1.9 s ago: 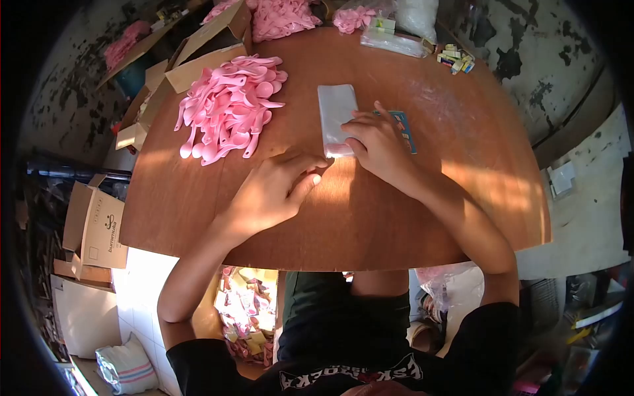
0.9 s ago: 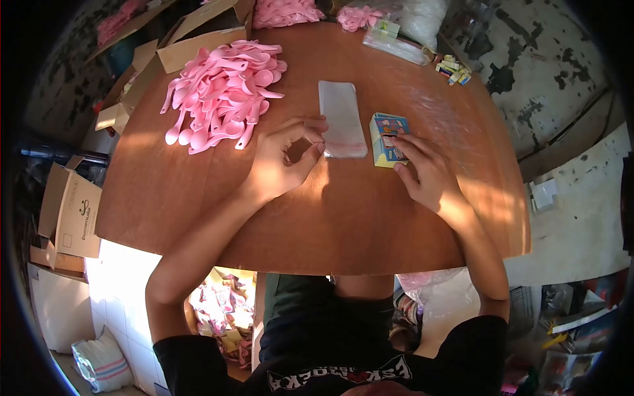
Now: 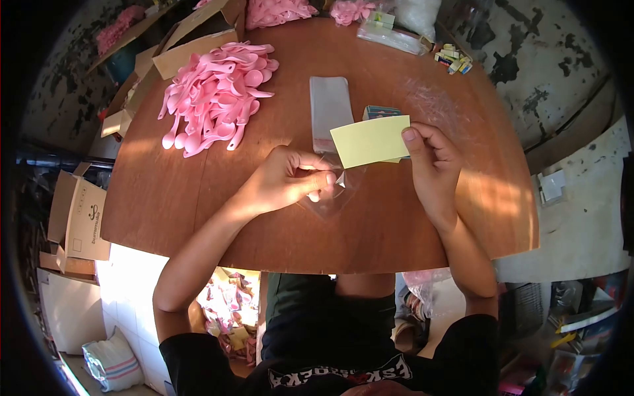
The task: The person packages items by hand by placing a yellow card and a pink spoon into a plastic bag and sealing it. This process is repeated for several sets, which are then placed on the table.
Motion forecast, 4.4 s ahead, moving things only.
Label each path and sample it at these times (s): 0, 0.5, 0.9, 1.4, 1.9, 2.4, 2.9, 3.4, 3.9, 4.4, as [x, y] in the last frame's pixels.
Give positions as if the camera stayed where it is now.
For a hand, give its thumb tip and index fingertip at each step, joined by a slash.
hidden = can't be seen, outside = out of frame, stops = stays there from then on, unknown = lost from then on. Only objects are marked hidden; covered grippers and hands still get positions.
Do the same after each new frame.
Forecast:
clear plastic bag: [332, 193] [332, 199] [323, 196] [333, 186] [331, 200] [273, 217] [268, 213] [290, 223] [323, 220] [330, 223]
yellow card with blue printed front: [371, 141] [362, 150] [356, 164] [335, 185] [327, 213] [277, 240] [275, 237] [291, 243] [314, 242] [319, 242]
pink plastic spoon: [261, 94] [261, 94] [261, 94] [261, 94] [261, 94] [261, 94] [265, 87] [334, 131] [365, 160] [358, 179]
left hand: [331, 180]/[333, 184] [332, 185]/[336, 185] [328, 180]/[334, 179] [336, 176]/[343, 171] [340, 191]/[348, 172] [288, 224]/[279, 196] [286, 221]/[273, 195] [302, 226]/[291, 196] [332, 229]/[330, 199] [351, 208]/[353, 199]
right hand: [408, 131]/[402, 127] [393, 135]/[387, 135] [385, 145]/[381, 144] [365, 163]/[358, 157] [358, 206]/[342, 196] [281, 117]/[273, 106] [278, 87]/[276, 84] [377, 92]/[355, 91] [396, 128]/[378, 130] [384, 155]/[368, 150]

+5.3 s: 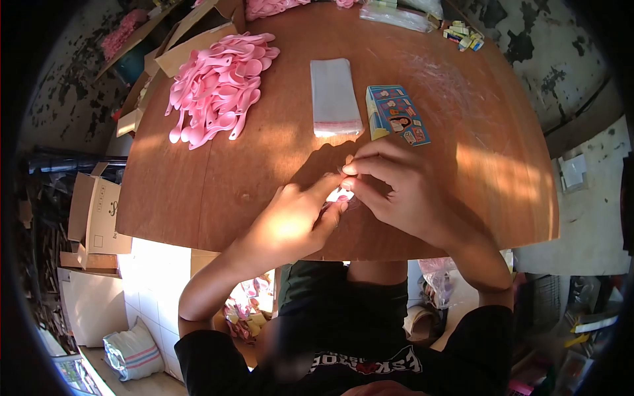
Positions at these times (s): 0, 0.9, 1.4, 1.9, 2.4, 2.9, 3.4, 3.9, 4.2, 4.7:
clear plastic bag: [339, 193] [308, 217] [286, 208] [301, 185] [309, 131] [303, 175] [313, 189] [315, 198] [316, 202] [312, 207]
yellow card with blue printed front: hidden [297, 256] [282, 242] [295, 207] [312, 162] [304, 212] [313, 210] [314, 210] [315, 212] [312, 215]
pink plastic spoon: [342, 197] [298, 200] [276, 189] [302, 183] [304, 148] [289, 176] [303, 174] [304, 170] [305, 177] [300, 178]
thin clear adhesive backing strip: hidden [391, 123] [449, 82] hidden hidden hidden hidden hidden hidden hidden
left hand: [343, 208]/[345, 187] [301, 217]/[300, 178] [279, 205]/[271, 161] [325, 208]/[282, 132] [281, 184]/[237, 129] [302, 186]/[289, 148] [294, 177]/[303, 161] [289, 173]/[300, 158] [287, 175]/[302, 166] [287, 183]/[298, 176]
right hand: [354, 178]/[354, 170] [423, 92]/[408, 96] [456, 82]/[451, 71] [307, 162]/[299, 153] [297, 84]/[290, 69] [297, 96]/[289, 87] [327, 171]/[322, 164] [337, 168]/[329, 156] [342, 176]/[330, 173] [339, 186]/[330, 185]

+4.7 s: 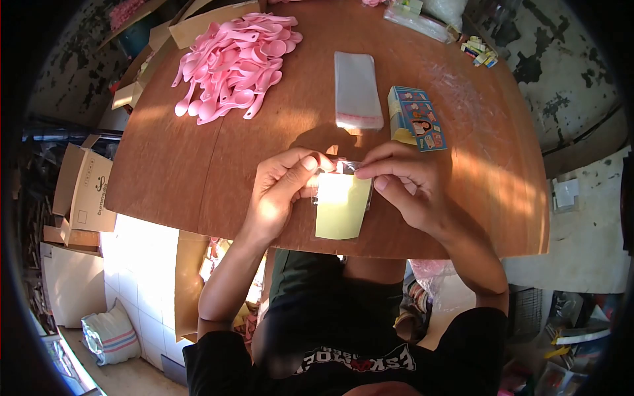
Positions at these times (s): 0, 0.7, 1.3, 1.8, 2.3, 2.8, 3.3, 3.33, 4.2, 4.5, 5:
clear plastic bag: [357, 91] [357, 91] [357, 91] [357, 89] [351, 105] [351, 124] [343, 122] [343, 122] [342, 137] [344, 143] [329, 149]
yellow card with blue printed front: [422, 119] [422, 119] [422, 119] [422, 119] [422, 119] [422, 119] [418, 113] [418, 113] [414, 116] [372, 110] [334, 152]
left hand: [319, 169]/[329, 164] [249, 288]/[241, 264] [331, 127]/[342, 116] [331, 126]/[335, 96] [330, 134]/[337, 106] [338, 137]/[341, 118] [332, 113]/[338, 103] [332, 111]/[338, 103] [336, 129]/[344, 128] [338, 134]/[343, 135] [338, 131]/[347, 120]
right hand: [371, 179]/[363, 177] [358, 148]/[363, 116] [353, 150]/[370, 116] [359, 146]/[365, 118] [379, 118]/[373, 107] [366, 149]/[356, 138] [432, 145]/[423, 126] [430, 144]/[423, 126] [440, 108]/[442, 97] [398, 92]/[401, 81] [351, 122]/[344, 110]

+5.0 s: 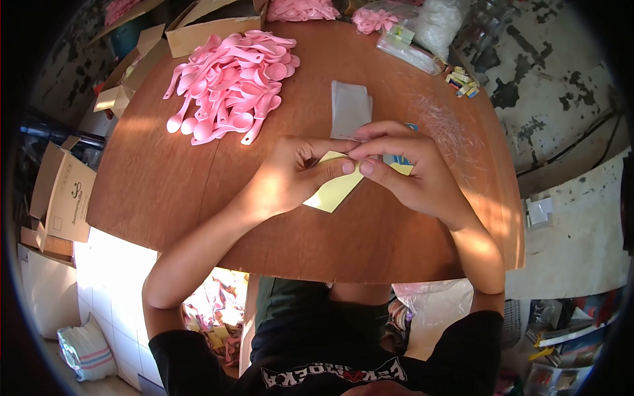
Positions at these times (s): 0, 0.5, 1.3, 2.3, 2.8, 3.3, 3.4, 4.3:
clear plastic bag: [334, 183] [341, 150] [340, 176] [349, 194] [350, 197] [346, 203] [347, 203] [384, 236]
yellow card with blue printed front: [333, 184] [331, 163] [337, 194] [330, 204] [330, 208] [326, 215] [327, 214] [354, 249]
pink plastic spoon: hidden hidden [269, 100] [399, 149] [391, 155] [386, 163] [389, 163] [383, 210]
left hand: [349, 169]/[355, 157] [350, 160]/[351, 122] [355, 181]/[359, 155] [360, 186]/[362, 153] [357, 184]/[363, 148] [360, 189]/[362, 160] [361, 189]/[363, 160] [379, 230]/[387, 182]
right hand: [366, 163]/[359, 151] [353, 157]/[345, 148] [278, 104]/[272, 90] [441, 141]/[427, 138] [432, 142]/[419, 144] [422, 149]/[413, 147] [424, 151]/[416, 146] [399, 191]/[393, 182]

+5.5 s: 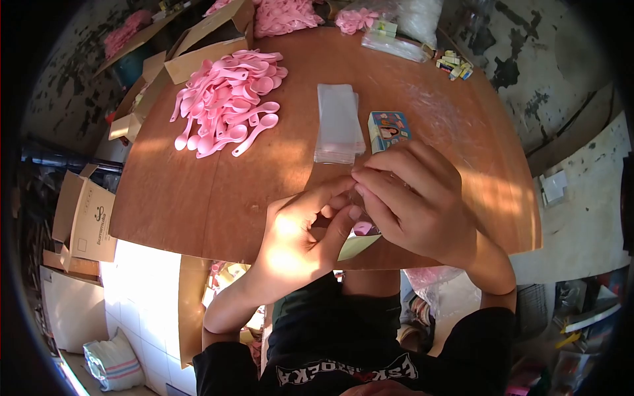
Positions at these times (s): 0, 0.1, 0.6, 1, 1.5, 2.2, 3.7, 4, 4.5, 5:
clear plastic bag: [361, 220] [362, 218] [354, 203] [352, 192] [345, 186] [346, 181] [343, 208] [341, 207] [325, 270] hidden
yellow card with blue printed front: [357, 246] [358, 248] [345, 233] [350, 211] [341, 206] [349, 197] [342, 216] [340, 215] [321, 277] hidden
pink plastic spoon: [362, 228] [363, 231] [347, 215] [354, 196] [342, 191] [349, 185] [341, 184] [339, 186] [321, 260] hidden
thin clear adhesive backing strip: hidden [363, 197] [450, 113] hidden hidden hidden hidden hidden hidden hidden
left hand: [351, 209]/[358, 185] [354, 216]/[359, 189] [323, 198]/[320, 170] [334, 185]/[331, 159] [321, 182]/[315, 155] [348, 184]/[332, 144] [317, 185]/[325, 180] [311, 188]/[322, 182] [308, 275]/[308, 257] [275, 313]/[269, 287]
right hand: [368, 187]/[369, 179] [377, 189]/[376, 181] [457, 113]/[454, 103] [417, 153]/[407, 123] [486, 93]/[443, 92] [358, 182]/[352, 171] [368, 184]/[359, 179] [373, 188]/[360, 186] [360, 212]/[352, 188] [330, 181]/[336, 148]

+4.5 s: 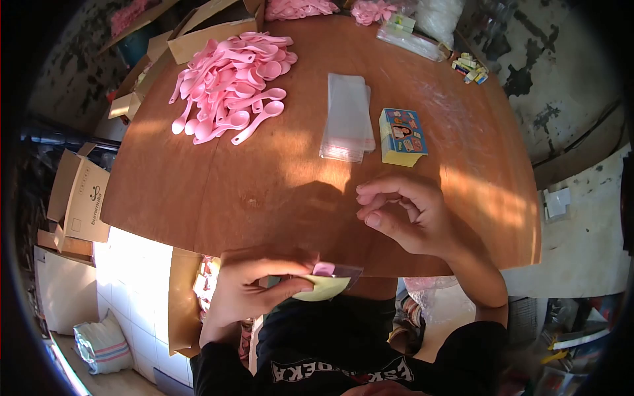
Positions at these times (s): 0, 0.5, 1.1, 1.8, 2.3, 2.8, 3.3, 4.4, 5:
clear plastic bag: [347, 116] [347, 116] [349, 116] [342, 154] [344, 146] [345, 132] [343, 140] [332, 147] [341, 148]
yellow card with blue printed front: [405, 131] [405, 131] [405, 131] [405, 131] [405, 131] [405, 131] [377, 105] [344, 129] hidden
left hand: [308, 284]/[309, 266] [268, 312]/[263, 284] [318, 135]/[334, 110] [322, 151]/[327, 144] [325, 147]/[329, 141] [318, 139]/[325, 136] [320, 143]/[326, 141] [323, 143]/[332, 138] [325, 150]/[332, 126]
right hand: [369, 221]/[362, 193] [336, 179]/[345, 144] [346, 175]/[362, 131] [353, 160]/[351, 152] [382, 139]/[379, 125] [412, 154]/[409, 145] [404, 99]/[404, 90] [364, 116]/[363, 107] [339, 159]/[332, 145]

